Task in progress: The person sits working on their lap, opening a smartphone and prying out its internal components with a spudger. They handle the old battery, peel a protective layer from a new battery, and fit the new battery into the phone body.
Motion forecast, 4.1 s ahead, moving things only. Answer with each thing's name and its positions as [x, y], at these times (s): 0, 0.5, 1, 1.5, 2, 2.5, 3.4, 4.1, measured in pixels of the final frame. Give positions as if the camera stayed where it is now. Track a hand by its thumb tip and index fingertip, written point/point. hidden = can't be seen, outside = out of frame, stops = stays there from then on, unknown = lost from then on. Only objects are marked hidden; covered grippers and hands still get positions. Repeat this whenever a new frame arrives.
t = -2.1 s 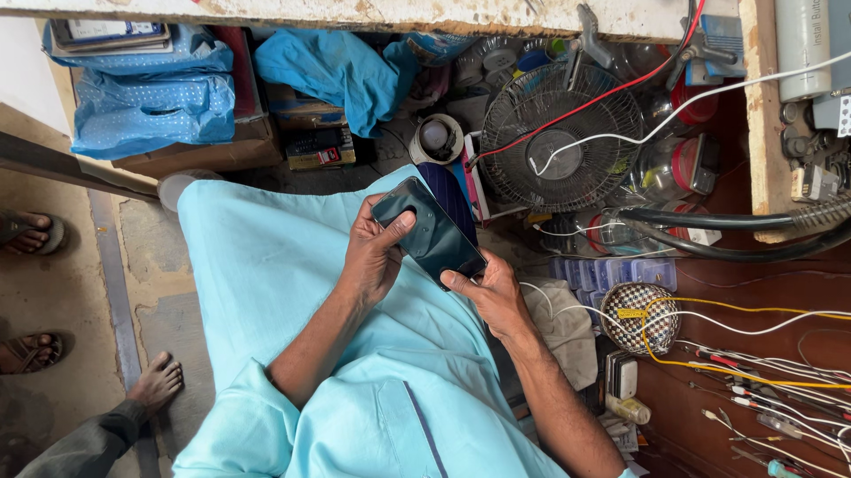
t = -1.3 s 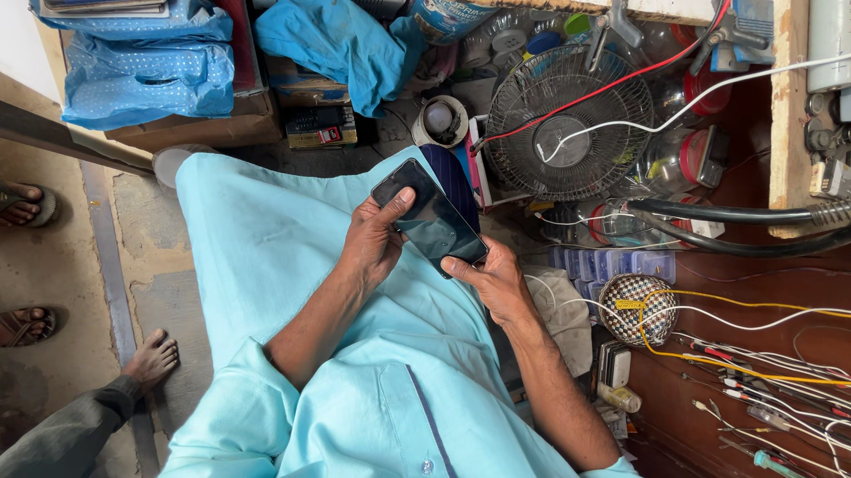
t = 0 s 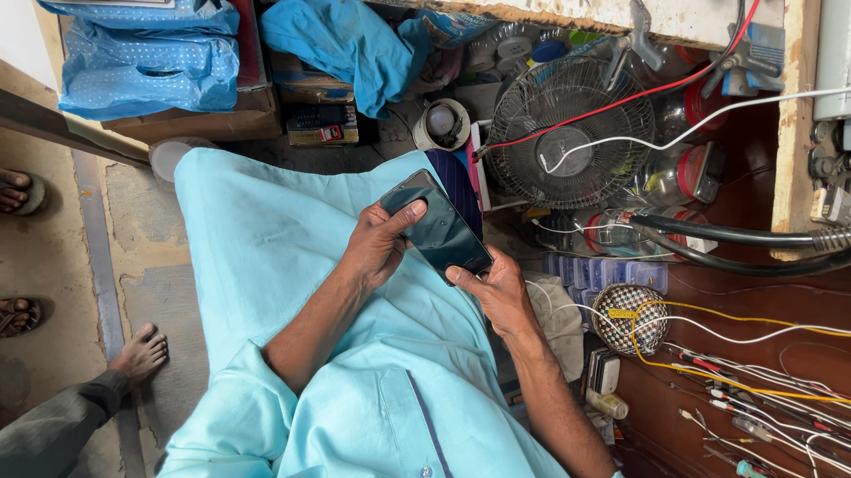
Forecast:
black smartphone with open back: [435, 227] [435, 228] [435, 226] [436, 228] [437, 228] [435, 228] [441, 222] [449, 212]
left hand: [431, 192]/[435, 191] [430, 194]/[436, 188] [431, 192]/[435, 189] [433, 193]/[437, 187] [432, 197]/[437, 190] [430, 194]/[435, 185] [437, 184]/[443, 177] [443, 182]/[452, 160]
right hand: [445, 267]/[449, 250] [445, 269]/[451, 253] [445, 268]/[451, 253] [447, 269]/[452, 251] [449, 271]/[455, 254] [447, 271]/[453, 254] [451, 264]/[454, 240] [457, 262]/[466, 225]

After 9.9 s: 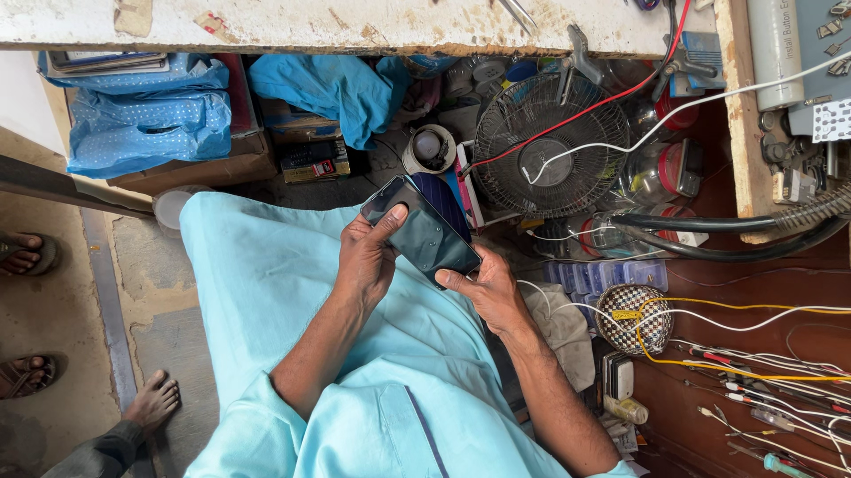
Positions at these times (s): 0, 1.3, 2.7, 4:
black smartphone with open back: [420, 230] [422, 230] [432, 209] [434, 218]
white charging cable: [584, 304] [584, 304] [591, 319] [590, 323]
left hand: [404, 203]/[403, 191] [406, 206]/[404, 193] [481, 255]/[454, 213] [472, 266]/[440, 215]
right hand: [437, 275]/[438, 250] [439, 275]/[443, 250] [489, 264]/[500, 240] [495, 269]/[507, 259]

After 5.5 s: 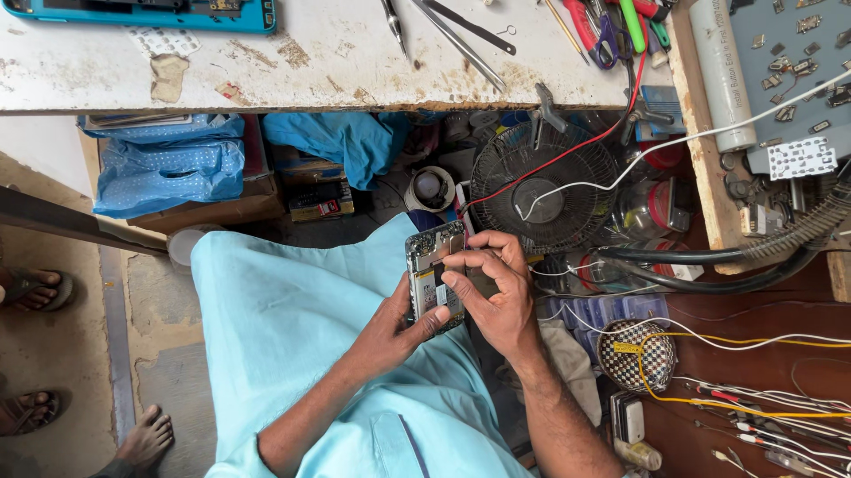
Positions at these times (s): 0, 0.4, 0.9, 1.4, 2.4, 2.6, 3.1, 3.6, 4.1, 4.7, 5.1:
black smartphone with open back: [436, 276] [426, 286] [420, 290] [412, 289] [388, 291] [393, 289] [393, 289] [396, 290] [395, 291] [402, 295] [404, 299]
thin metal spudger: [456, 41] [456, 41] [456, 41] [456, 41] [458, 243] [450, 261] [449, 262] [463, 265] [463, 267] [469, 266] [467, 249]
white phone battery with yellow edges: [437, 291] [428, 306] [422, 308] [415, 304] [393, 305] [397, 303] [399, 303] [400, 304] [399, 304] [403, 308] [404, 313]
left hand: [445, 310]/[437, 263] [413, 280]/[431, 260] [407, 283]/[424, 268] [394, 275]/[418, 262] [363, 264]/[387, 256] [368, 264]/[391, 257] [371, 266]/[393, 261] [373, 266]/[397, 264] [374, 269]/[395, 270] [387, 273]/[400, 275] [390, 276]/[404, 275]
right hand: [446, 280]/[450, 262] [434, 286]/[438, 269] [432, 297]/[433, 276] [436, 275]/[454, 249] [451, 251]/[463, 233] [442, 265]/[449, 255] [434, 268]/[445, 258] [452, 270]/[459, 258] [451, 271]/[457, 259] [454, 271]/[458, 257] [451, 259]/[454, 247]

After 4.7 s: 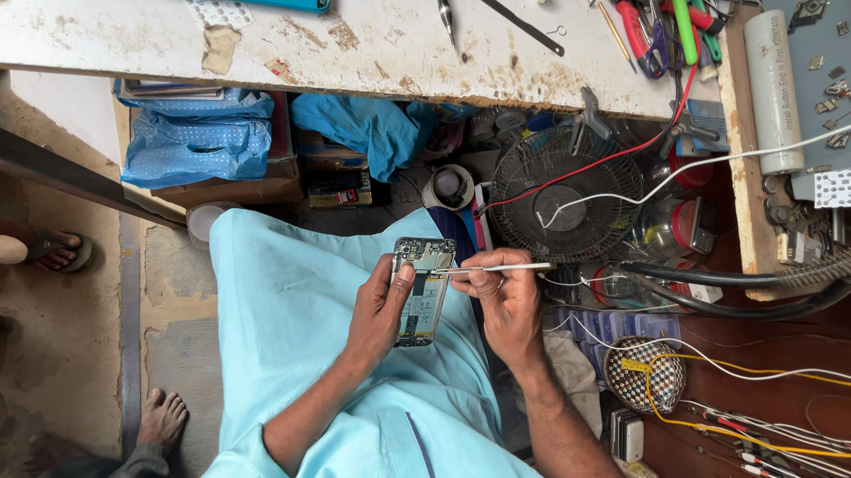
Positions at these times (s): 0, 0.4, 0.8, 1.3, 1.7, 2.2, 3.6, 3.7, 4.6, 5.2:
black smartphone with open back: [420, 291] [422, 295] [422, 295] [416, 281] [398, 274] [385, 241] [364, 279] [354, 276] [315, 107] [295, 53]
thin metal spudger: [493, 268] [492, 251] [493, 246] [573, 166] [518, 31] [510, 35] stops
white phone battery with yellow edges: [420, 304] [421, 310] [421, 308] [421, 295] [405, 290] hidden [574, 160] [678, 69] outside outside
left hand: [408, 268]/[420, 271] [411, 271]/[423, 271] [410, 266]/[427, 270] [388, 250]/[418, 243] [362, 243]/[410, 229] [383, 244]/[387, 199] [318, 239]/[364, 226] [310, 244]/[351, 228] [326, 152]/[235, 73] [311, 87]/[226, 35]
right hand: [477, 272]/[481, 259] [474, 260]/[477, 248] [490, 248]/[489, 239] [557, 207]/[554, 175] [515, 54]/[527, 37] [380, 302]/[415, 229] [592, 170]/[582, 114] [672, 88]/[717, 35] [459, 101]/outside [359, 114]/[369, 4]

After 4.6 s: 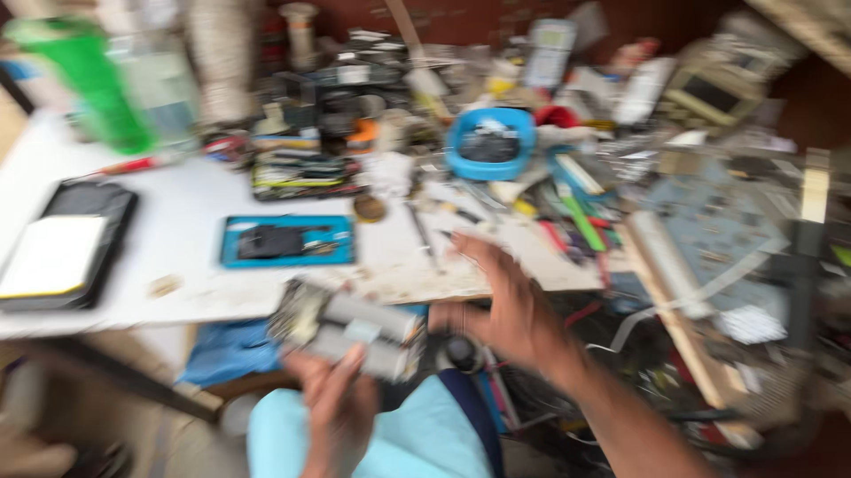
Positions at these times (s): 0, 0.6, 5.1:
black smartphone with open back: [348, 329] [337, 301] hidden
left hand: [357, 361]/[297, 315] [348, 321]/[294, 293] [635, 382]/[591, 313]
right hand: [443, 316]/[461, 251] [379, 333]/[381, 265] outside

